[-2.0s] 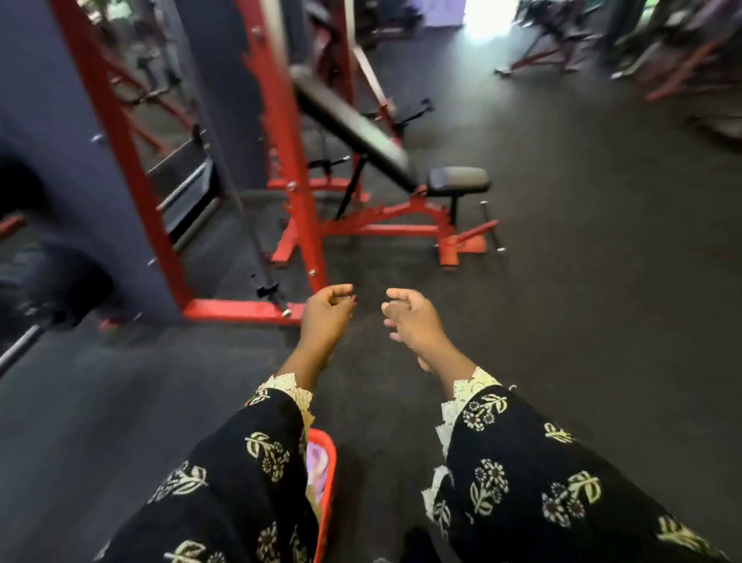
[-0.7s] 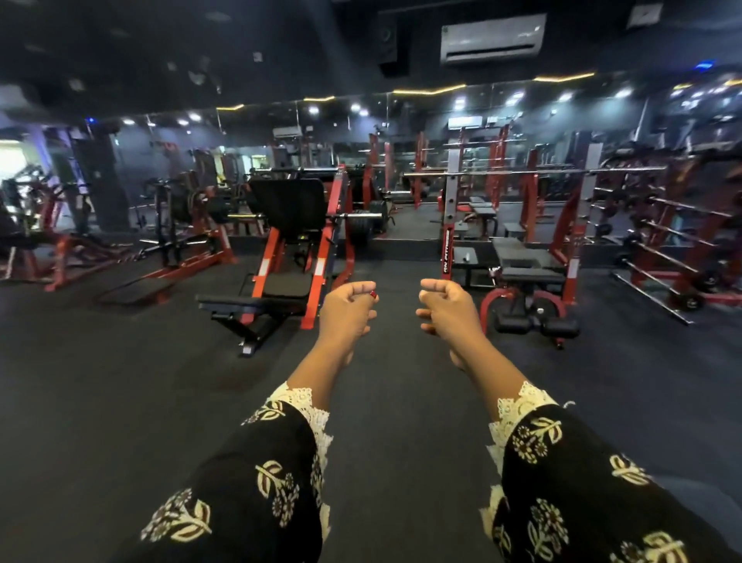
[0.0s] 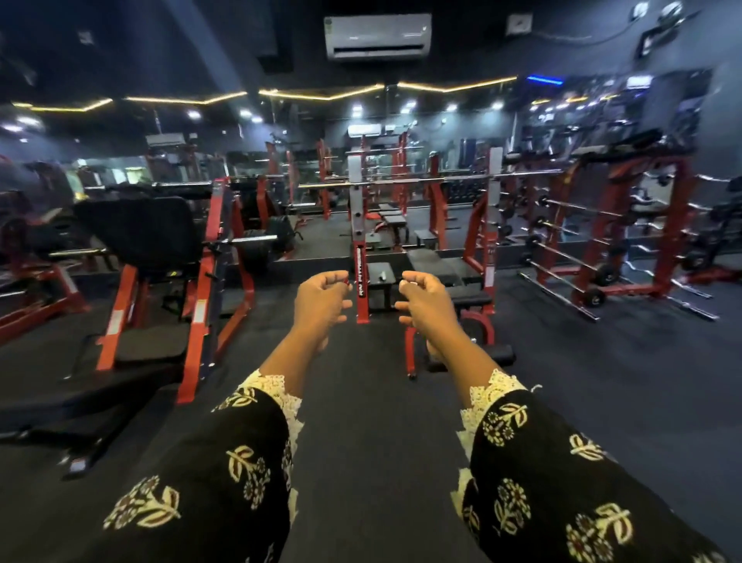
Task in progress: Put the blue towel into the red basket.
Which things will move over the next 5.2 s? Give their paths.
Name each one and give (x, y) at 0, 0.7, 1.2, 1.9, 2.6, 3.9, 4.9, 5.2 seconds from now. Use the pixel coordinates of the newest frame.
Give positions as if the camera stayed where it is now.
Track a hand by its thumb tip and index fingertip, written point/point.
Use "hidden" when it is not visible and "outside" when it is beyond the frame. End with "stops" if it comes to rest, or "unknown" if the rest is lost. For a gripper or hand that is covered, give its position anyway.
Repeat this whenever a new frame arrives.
left hand: (349, 278)/(354, 270) (473, 188)/(478, 185) (569, 183)/(574, 181) (685, 192)/(689, 190) outside outside outside outside
right hand: (405, 280)/(403, 273) (511, 193)/(510, 192) (605, 186)/(601, 187) (713, 191)/(711, 192) outside outside outside outside

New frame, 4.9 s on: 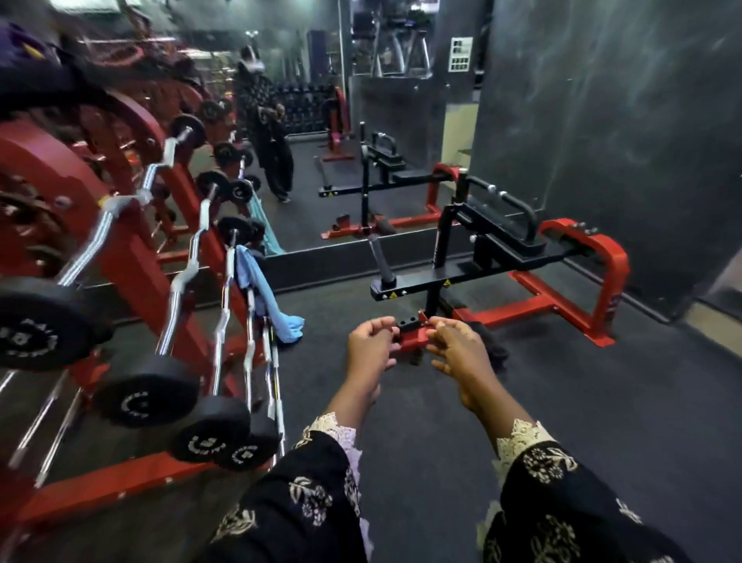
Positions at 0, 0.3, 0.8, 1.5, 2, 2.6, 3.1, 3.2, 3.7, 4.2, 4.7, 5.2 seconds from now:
blue towel: (265, 295) (265, 295) (265, 295) (265, 295) (269, 296) (250, 279) (248, 257) (251, 252) (263, 259) (267, 277) (278, 381) outside
left hand: (390, 332)/(396, 321) (348, 279)/(352, 271) (287, 220)/(289, 218) (241, 224)/(242, 222) (238, 244)/(237, 246) (248, 224)/(242, 226) (234, 201)/(233, 199) (237, 197)/(237, 191) (244, 214)/(244, 221) (267, 210)/(250, 210) (277, 292)/(260, 304) outside
right hand: (439, 327)/(428, 320) (383, 276)/(376, 272) (314, 210)/(309, 212) (255, 214)/(251, 214) (245, 245)/(241, 247) (237, 215)/(232, 216) (249, 207)/(245, 204) (255, 220)/(249, 216) (260, 198)/(257, 195) (270, 220)/(259, 214) (273, 300)/(261, 303) outside

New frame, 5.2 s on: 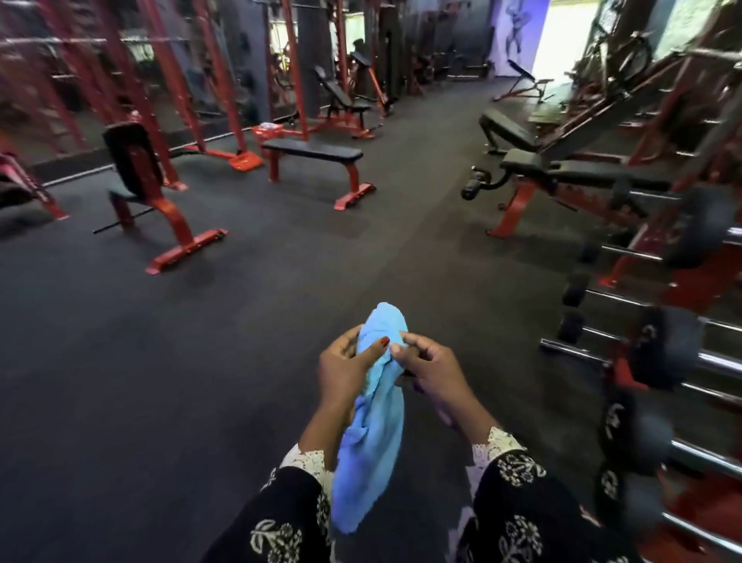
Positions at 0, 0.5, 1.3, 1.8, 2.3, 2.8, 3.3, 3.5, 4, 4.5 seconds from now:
blue towel: (373, 412) (333, 293) (369, 185) (381, 151) (387, 128) (386, 107) (392, 100) (391, 99) (380, 92) (372, 89)
left hand: (386, 342)/(375, 331) (335, 244)/(327, 241) (369, 156)/(367, 153) (382, 132)/(380, 130) (385, 112)/(384, 110) (388, 96)/(387, 94) (390, 89)/(388, 89) (387, 89)/(385, 88) (379, 83)/(377, 84) (369, 81)/(367, 81)
right hand: (391, 349)/(389, 340) (339, 253)/(342, 248) (370, 161)/(375, 160) (382, 136)/(386, 138) (385, 113)/(388, 117) (388, 96)/(391, 100) (390, 89)/(392, 91) (388, 88)/(390, 90) (380, 83)/(381, 85) (370, 80)/(370, 82)

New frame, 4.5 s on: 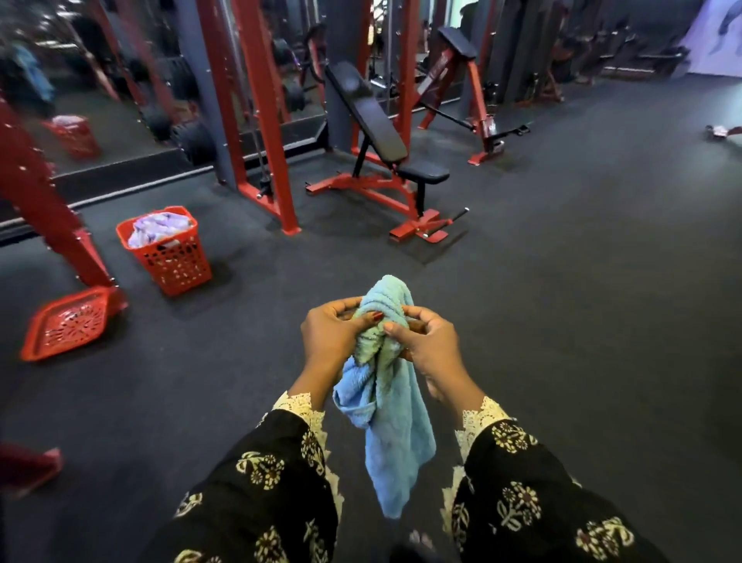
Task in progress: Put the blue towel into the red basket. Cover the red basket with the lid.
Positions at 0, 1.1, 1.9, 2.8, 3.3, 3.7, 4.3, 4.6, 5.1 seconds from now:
blue towel: (386, 392) (211, 168) (131, 124) (157, 212) (166, 226) (158, 226) stops
left hand: (380, 308)/(368, 295) (199, 145)/(192, 142) (111, 112)/(105, 109) (152, 215)/(142, 213) (161, 229)/(151, 225) (122, 198)/(114, 200) (20, 194)/(15, 197) outside outside
right hand: (381, 316)/(390, 304) (204, 150)/(205, 149) (118, 110)/(116, 104) (159, 216)/(152, 212) (169, 228)/(161, 227) (130, 190)/(131, 193) (42, 183)/(37, 184) (7, 199)/outside (8, 223)/(3, 226)

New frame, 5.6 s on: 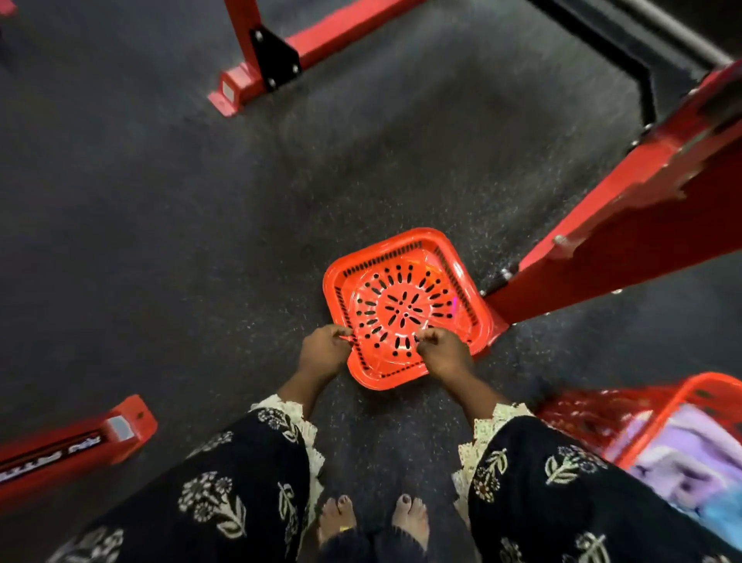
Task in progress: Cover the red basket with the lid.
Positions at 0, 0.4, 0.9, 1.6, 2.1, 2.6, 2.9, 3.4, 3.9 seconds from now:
red perforated plastic lid: (405, 308) (405, 312) (422, 342) outside outside outside outside outside outside
left hand: (348, 349)/(353, 341) (374, 376)/(369, 369) (360, 346)/(359, 333) unknown
right hand: (416, 348)/(414, 339) (428, 365)/(419, 352) (452, 380)/(446, 375) unknown

